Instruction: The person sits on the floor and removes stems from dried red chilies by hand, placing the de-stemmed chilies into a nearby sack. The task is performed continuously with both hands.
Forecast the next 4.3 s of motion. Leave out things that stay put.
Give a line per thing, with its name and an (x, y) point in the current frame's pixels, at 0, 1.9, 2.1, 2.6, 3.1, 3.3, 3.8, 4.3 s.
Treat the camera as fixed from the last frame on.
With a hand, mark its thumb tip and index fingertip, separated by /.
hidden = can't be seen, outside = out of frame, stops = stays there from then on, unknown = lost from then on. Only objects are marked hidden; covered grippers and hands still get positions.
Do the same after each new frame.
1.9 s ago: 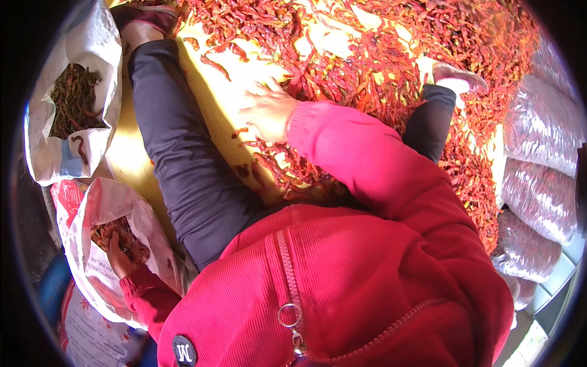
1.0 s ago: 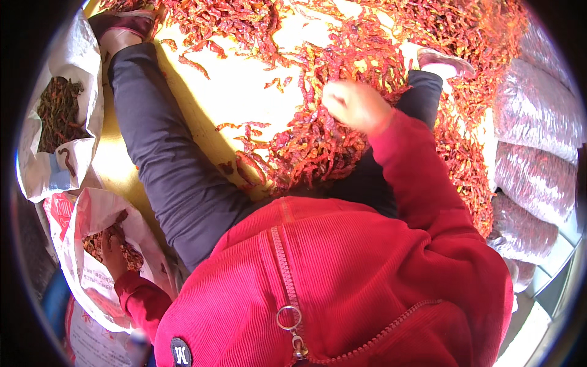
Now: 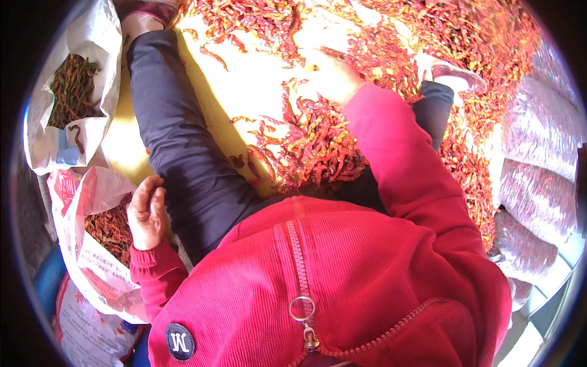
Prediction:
pile of dried red chilies: (319, 133) (333, 117) (333, 117) (322, 104) (359, 128) (365, 150) (350, 152) (347, 148)
left hand: (157, 195)/(155, 183) (209, 165)/(215, 166) (43, 143)/(58, 127) (136, 156)/(135, 150) (150, 133)/(159, 134) (144, 139)/(148, 135) (183, 154)/(189, 149) (228, 174)/(238, 174)
right hand: (308, 75)/(306, 71) (272, 148)/(257, 137) (307, 125)/(300, 112) (255, 146)/(242, 132) (354, 145)/(351, 133) (396, 139)/(398, 136) (360, 114)/(354, 107) (346, 116)/(346, 112)

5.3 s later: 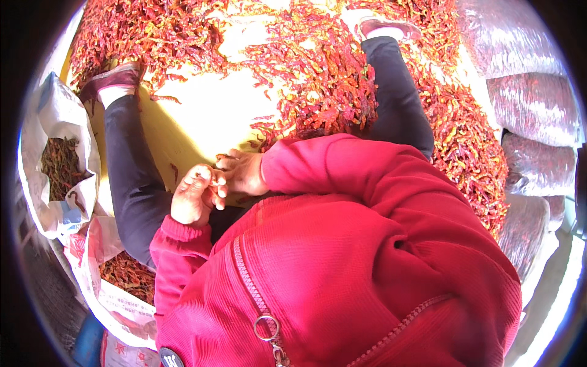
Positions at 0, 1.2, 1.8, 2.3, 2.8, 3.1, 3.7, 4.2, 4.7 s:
pile of dried red chilies: (326, 92) (326, 92) (326, 92) (326, 92) (326, 92) (326, 92) (309, 61) (312, 109) (312, 109)
dried red chili: hidden hidden hidden (386, 64) (280, 161) (282, 158) hidden hidden hidden
bunch of chili stems and scraps: hidden hidden hidden hidden hidden hidden (212, 142) (204, 142) (230, 131)
left hand: (203, 172)/(212, 178) (213, 167)/(215, 161) (214, 167)/(217, 163) (230, 155)/(234, 152) (274, 142)/(277, 135) (262, 133)/(262, 134) (213, 144)/(216, 134) (198, 130)/(206, 131) (227, 119)/(235, 118)
right hand: (244, 193)/(228, 190) (355, 63)/(355, 63) (357, 61)/(358, 60) (379, 53)/(378, 53) (280, 133)/(263, 116) (281, 130)/(274, 123) (243, 80)/(234, 66) (273, 52)/(276, 49) (256, 101)/(245, 94)

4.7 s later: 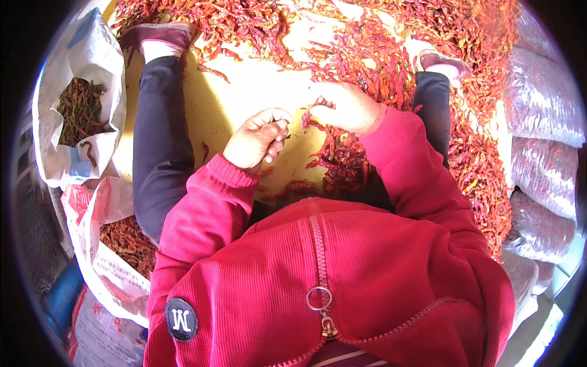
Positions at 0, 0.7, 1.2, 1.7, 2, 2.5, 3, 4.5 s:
pile of dried red chilies: (353, 133) (353, 133) (358, 94) (358, 109) (352, 104) (338, 82) (338, 82) (354, 66)
dark red dried chili: (307, 117) (294, 118) hidden hidden hidden hidden hidden hidden
bunch of chili stems and scraps: (283, 134) (275, 132) (269, 131) (257, 128) (248, 126) (248, 124) (245, 121) (236, 130)
left hand: (283, 121)/(291, 122) (290, 128)/(291, 132) (268, 111)/(271, 115) (259, 106)/(262, 109) (246, 109)/(253, 108) (248, 114)/(253, 106) (237, 95)/(248, 98) (242, 111)/(246, 105)
right hand: (316, 111)/(305, 99) (292, 131)/(285, 119) (310, 94)/(308, 88) (341, 103)/(334, 89) (342, 86)/(340, 80) (329, 31)/(330, 28) (247, 96)/(242, 94) (283, 93)/(273, 86)

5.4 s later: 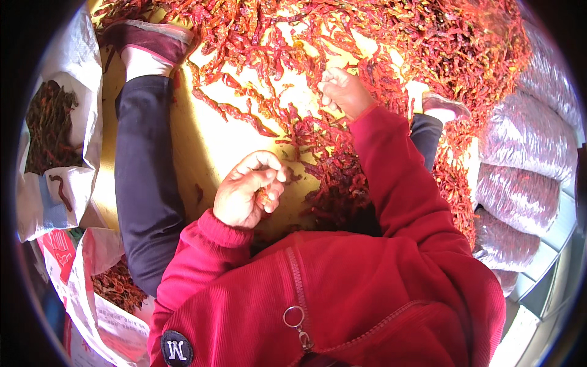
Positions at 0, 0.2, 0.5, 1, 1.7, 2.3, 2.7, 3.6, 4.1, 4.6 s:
bunch of chili stems and scraps: (263, 197) (268, 196) (266, 195) (268, 206) (285, 222) (279, 215) (282, 203) (289, 198) (301, 203) (287, 203)
left hand: (270, 171)/(276, 168) (276, 171)/(281, 168) (274, 167)/(280, 168) (278, 185)/(285, 177) (296, 207)/(305, 201) (291, 197)/(299, 191) (291, 187)/(298, 184) (297, 173)/(306, 178) (303, 191)/(308, 194) (299, 178)/(305, 185)
right hand: (320, 85)/(322, 86) (326, 96)/(329, 92) (323, 108)/(327, 101) (319, 71)/(322, 58) (333, 100)/(335, 96) (312, 131)/(317, 130) (326, 136)/(332, 136) (310, 172)/(310, 168) (321, 131)/(321, 129) (326, 151)/(327, 151)

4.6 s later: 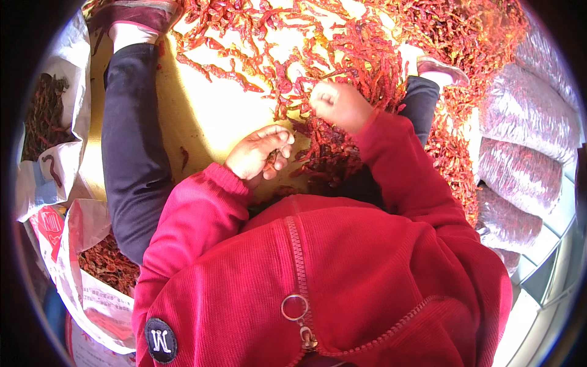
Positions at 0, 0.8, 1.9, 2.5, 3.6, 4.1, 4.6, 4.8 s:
pile of dried red chilies: (353, 92) (353, 92) (353, 92) (346, 61) (278, 31) (268, 70) stops
bunch of chili stems and scraps: (272, 158) (297, 160) (263, 142) (270, 138) (260, 128) (264, 134) (264, 130) (268, 132)
left hand: (284, 131)/(292, 139) (299, 162)/(304, 161) (264, 116)/(280, 129) (277, 137)/(278, 134) (263, 134)/(266, 130) (268, 140)/(270, 135) (266, 137)/(271, 128) (272, 136)/(275, 130)
right hand: (314, 106)/(315, 106) (317, 102)/(313, 99) (287, 130)/(286, 126) (265, 90)/(255, 82) (234, 48)/(218, 40) (288, 38)/(284, 35) (283, 40)/(284, 28) (286, 53)/(286, 43)

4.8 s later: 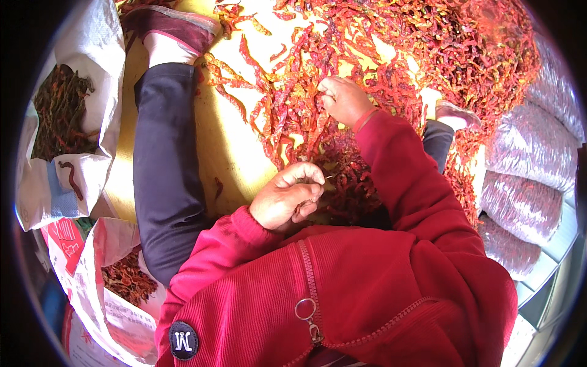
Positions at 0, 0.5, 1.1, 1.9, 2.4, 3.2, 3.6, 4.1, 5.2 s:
bunch of chili stems and scraps: (314, 183) (306, 184) (306, 183) (281, 173) (283, 182) (311, 188) (309, 198) (301, 186) (316, 204)
left hand: (317, 188)/(320, 182) (314, 191)/(317, 183) (314, 191)/(319, 182) (283, 149)/(287, 149) (287, 156)/(292, 162) (312, 168)/(316, 172) (318, 172)/(321, 190) (299, 159)/(309, 169) (327, 191)/(333, 196)
right hand: (322, 96)/(323, 85) (330, 82)/(325, 75) (291, 83)/(290, 77) (296, 95)/(294, 93) (288, 84)/(286, 79) (316, 128)/(308, 119) (291, 119)/(293, 118) (317, 174)/(315, 171) (322, 117)/(316, 104)

